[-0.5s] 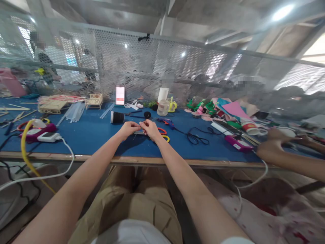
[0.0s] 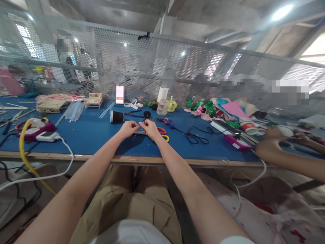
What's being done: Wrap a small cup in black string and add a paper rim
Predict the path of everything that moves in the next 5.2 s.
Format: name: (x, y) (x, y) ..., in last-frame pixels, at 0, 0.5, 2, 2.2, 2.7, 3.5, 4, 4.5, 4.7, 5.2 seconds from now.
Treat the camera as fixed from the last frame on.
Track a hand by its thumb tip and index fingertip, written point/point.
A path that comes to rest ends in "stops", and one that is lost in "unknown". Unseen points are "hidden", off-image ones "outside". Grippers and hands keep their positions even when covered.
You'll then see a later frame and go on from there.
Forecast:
right hand: (138, 121)/(144, 126) (137, 122)/(144, 127) (139, 120)/(143, 126) (139, 120)/(143, 127) (137, 121)/(144, 127) (138, 120)/(143, 126) (140, 121)/(139, 121) (140, 120)/(140, 125) (140, 121)/(141, 125) (137, 122)/(143, 127)

